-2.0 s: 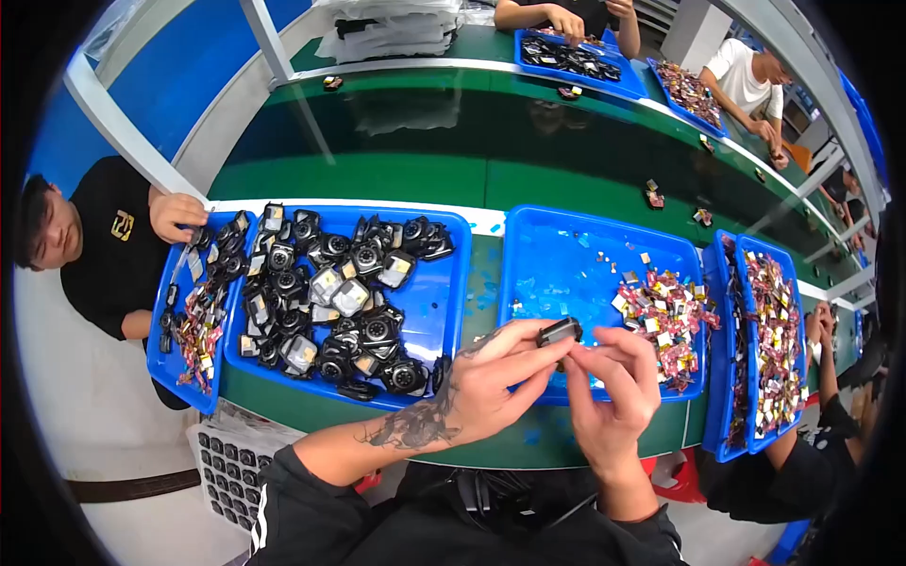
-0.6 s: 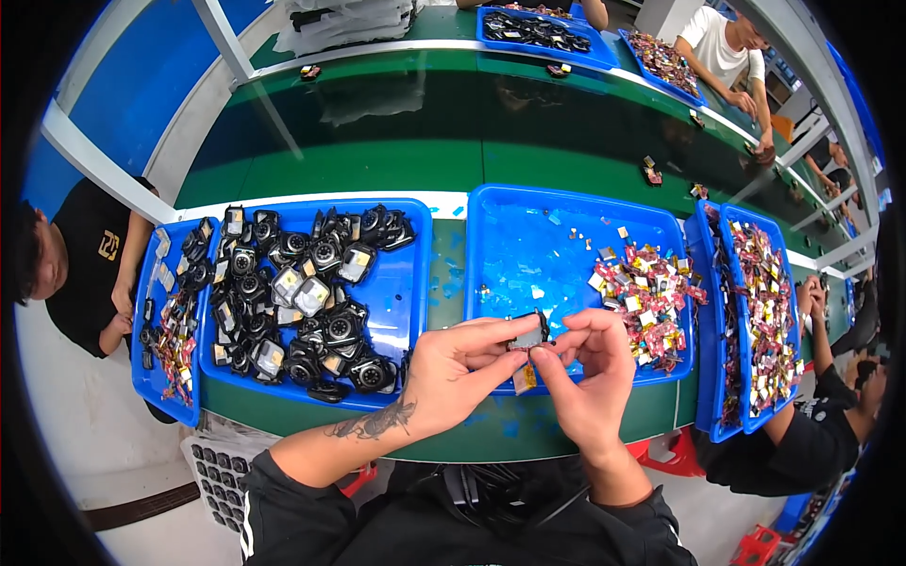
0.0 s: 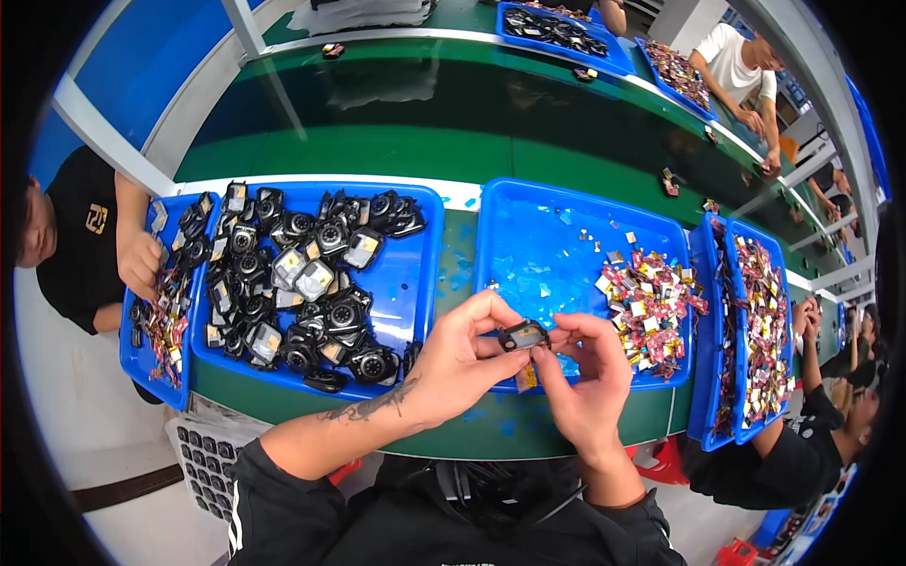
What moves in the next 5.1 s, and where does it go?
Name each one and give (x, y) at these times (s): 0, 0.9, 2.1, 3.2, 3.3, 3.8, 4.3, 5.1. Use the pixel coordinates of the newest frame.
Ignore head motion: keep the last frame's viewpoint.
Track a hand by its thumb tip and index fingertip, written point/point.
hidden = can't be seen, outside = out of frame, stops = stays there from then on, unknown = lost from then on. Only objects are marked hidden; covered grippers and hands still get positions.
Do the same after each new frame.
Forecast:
black watch case with circuit board: (522, 337) (628, 157) stops
black watch case: hidden hidden (474, 253) (512, 324) (511, 325) (501, 334) (487, 291) (550, 322)
red circuit board with battery: hidden hidden (615, 284) (556, 346) (545, 356) (545, 325) (614, 342) (565, 351)
left hand: (526, 354)/(522, 326) (339, 249)/(329, 226) (481, 265)/(487, 229) (543, 359)/(549, 345) (541, 359)/(543, 345) (534, 343)/(535, 334) (490, 302)/(492, 271) (528, 348)/(547, 302)
right hand: (538, 351)/(556, 316) (593, 147)/(603, 139) (620, 298)/(625, 289) (564, 337)/(569, 330) (559, 341)/(564, 335) (580, 332)/(576, 312) (625, 338)/(631, 322) (575, 347)/(578, 330)

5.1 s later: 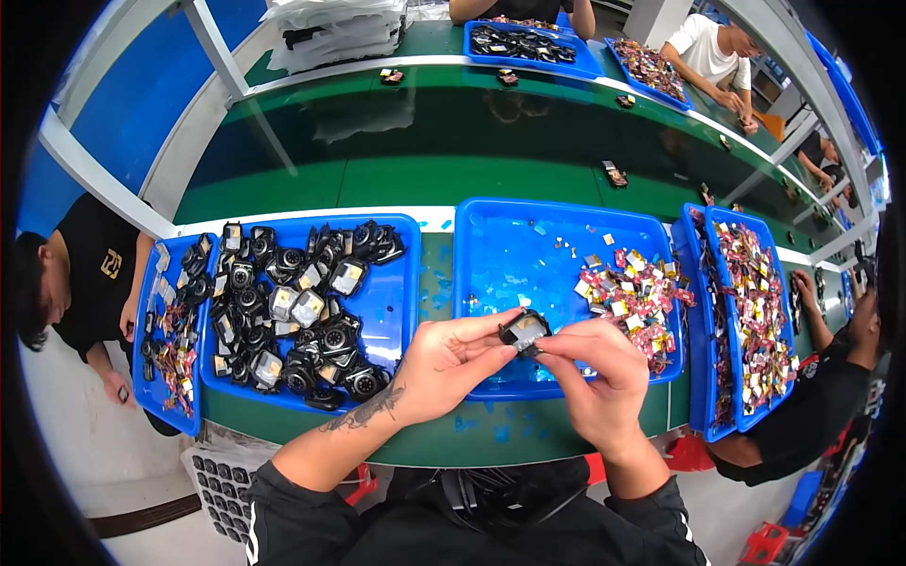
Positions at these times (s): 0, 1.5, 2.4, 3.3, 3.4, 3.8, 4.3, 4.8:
black watch case: (525, 330) (519, 316) (511, 340) (525, 213) (543, 162) (558, 187) (576, 183) (576, 183)
red circuit board with battery: (539, 355) (524, 349) (530, 363) (532, 239) (547, 178) (556, 184) (575, 176) (575, 176)
black watch case with circuit board: hidden hidden hidden hidden hidden outside outside (500, 72)
left hand: (506, 355)/(521, 311) (501, 340)/(515, 297) (510, 364)/(522, 351) (504, 348)/(484, 273) (522, 367)/(539, 341) (531, 374)/(554, 361) (526, 378)/(570, 364) (535, 377)/(562, 352)
right hand: (550, 351)/(548, 334) (532, 365)/(537, 349) (540, 363)/(550, 341) (530, 228)/(545, 198) (547, 171)/(564, 157) (556, 186)/(571, 176) unknown

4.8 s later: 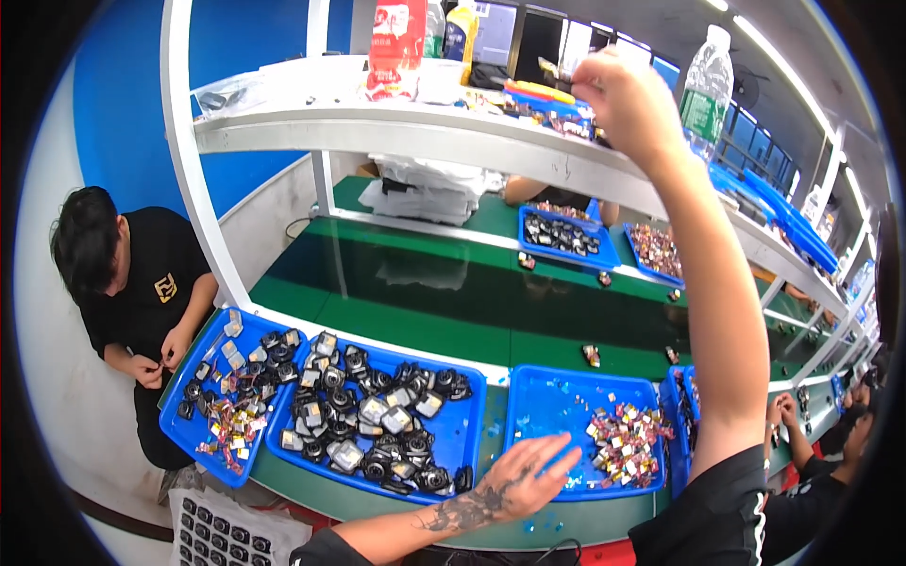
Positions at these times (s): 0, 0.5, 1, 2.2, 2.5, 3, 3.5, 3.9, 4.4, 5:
black watch case with circuit board: (565, 292) (522, 453) (525, 488) (537, 520) (531, 515) (525, 523) (526, 523) (518, 516) (517, 505) (486, 476)
left hand: (557, 480)/(580, 458) (517, 439)/(527, 402) (543, 466)/(540, 433) (546, 532)/(546, 494) (542, 524)/(541, 490) (539, 531)/(540, 495) (537, 528)/(537, 493) (533, 521)/(526, 483) (540, 508)/(535, 475) (528, 496)/(516, 455)
right hand: (582, 84)/(583, 80) (534, 473)/(541, 461) (538, 485)/(548, 470) (557, 520)/(561, 510) (559, 514)/(569, 496) (550, 518)/(559, 499) (552, 514)/(555, 495) (602, 468)/(603, 463) (589, 469)/(590, 466) (537, 499)/(543, 492)

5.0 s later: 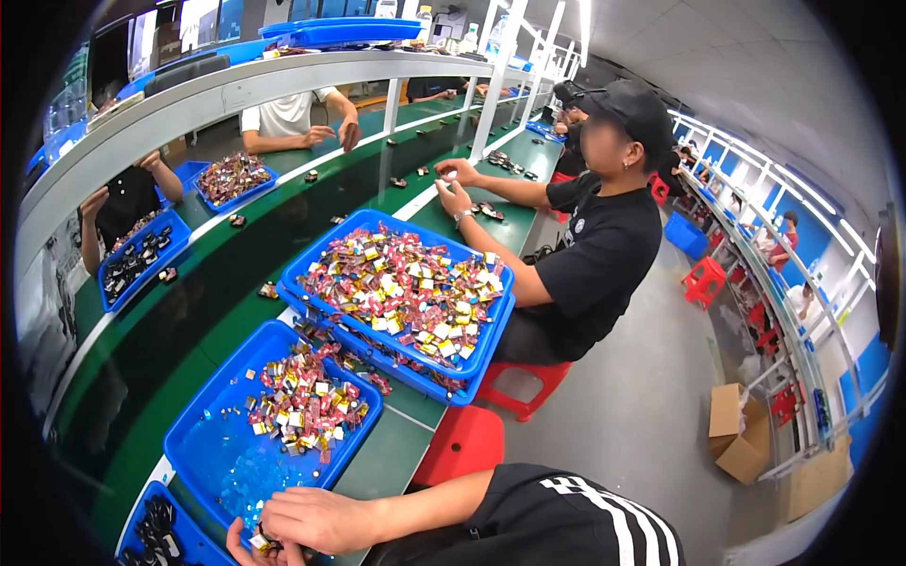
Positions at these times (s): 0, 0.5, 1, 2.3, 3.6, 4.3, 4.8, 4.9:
black watch case with circuit board: (265, 541) (289, 524) (286, 529) (295, 531) (291, 523) (296, 521) stops
left hand: (291, 536)/(239, 518) (313, 526)/(278, 520) (301, 527)/(289, 515) (311, 531)/(306, 518) (302, 523)/(293, 508) (308, 528)/(301, 515) stops
right hand: (288, 543)/(283, 534) (303, 495)/(299, 492) (303, 510)/(297, 508) (312, 512)/(299, 510) (310, 507)/(300, 506) (316, 515)/(306, 509) stops

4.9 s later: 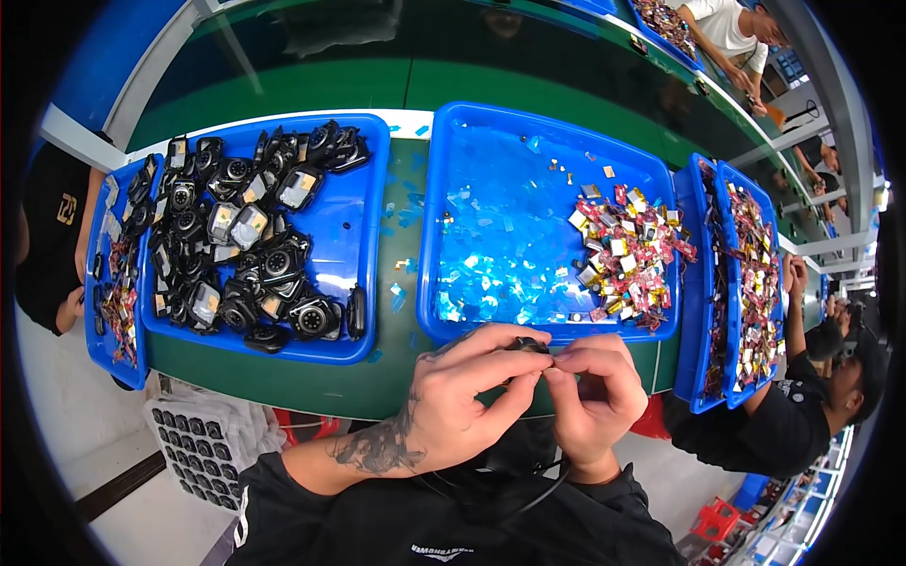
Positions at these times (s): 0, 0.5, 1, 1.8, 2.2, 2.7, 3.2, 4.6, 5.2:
black watch case with circuit board: (525, 351) (520, 349) (513, 348) (533, 336) (527, 330) (580, 33) (665, 64) stops
black watch case: hidden hidden hidden hidden hidden hidden (457, 172) (467, 220) (482, 255)
red circuit board with battery: hidden hidden hidden hidden hidden hidden hidden (576, 253) (527, 266)
left hand: (528, 374)/(541, 360) (524, 369)/(538, 353) (516, 369)/(512, 289) (531, 354)/(502, 294) (527, 346)/(498, 291) (322, 192)/(309, 171) (449, 196)/(435, 197) (494, 275)/(510, 226) (502, 287)/(525, 262)
right hand: (544, 365)/(561, 360) (543, 370)/(559, 354) (530, 361)/(546, 346) (541, 340)/(553, 334) (539, 330)/(550, 308) (554, 74)/(547, 69) (575, 53)/(577, 54) (594, 242)/(591, 219) (531, 243)/(537, 232)

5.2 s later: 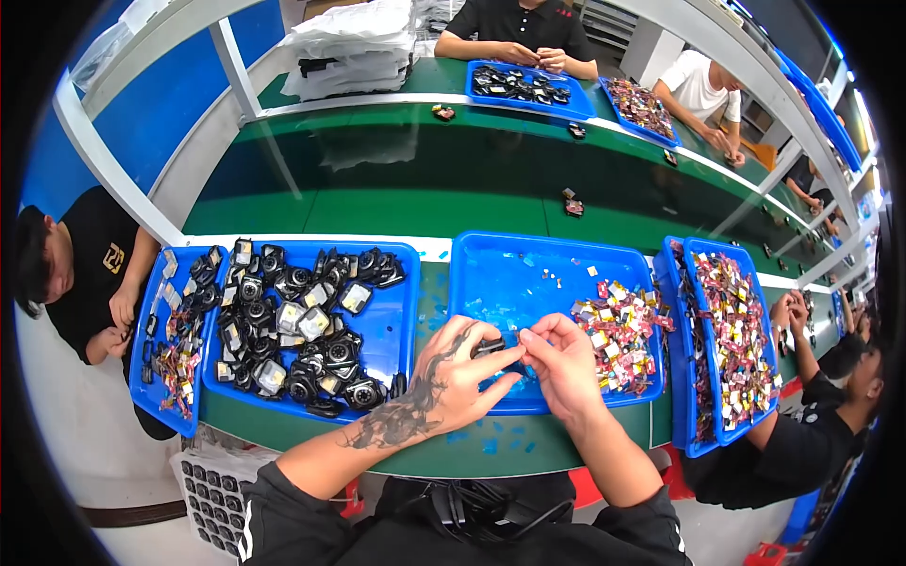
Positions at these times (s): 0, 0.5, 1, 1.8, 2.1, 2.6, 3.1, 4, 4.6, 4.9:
black watch case: (488, 347) (494, 361) (486, 345) (481, 346) (482, 345) (476, 350) (473, 352) (479, 341) (493, 332) (518, 331)
red circuit board with battery: (525, 354) (528, 360) (516, 371) (512, 375) (513, 374) (508, 356) (507, 345) (543, 346) (504, 368) (516, 356)
left hand: (505, 370)/(520, 349) (514, 380)/(521, 361) (512, 368)/(512, 357) (510, 377)/(508, 367) (505, 373)/(507, 361) (504, 350)/(510, 345) (503, 353)/(507, 330) (473, 348)/(500, 341) (494, 344)/(505, 325) (501, 347)/(513, 315)
right hand: (526, 336)/(531, 327) (525, 350)/(527, 338) (532, 359)/(531, 354) (532, 358)/(526, 361) (524, 341)/(519, 351) (518, 346)/(516, 336) (516, 348)/(515, 334) (551, 352)/(549, 346) (515, 361)/(508, 345) (518, 357)/(523, 348)

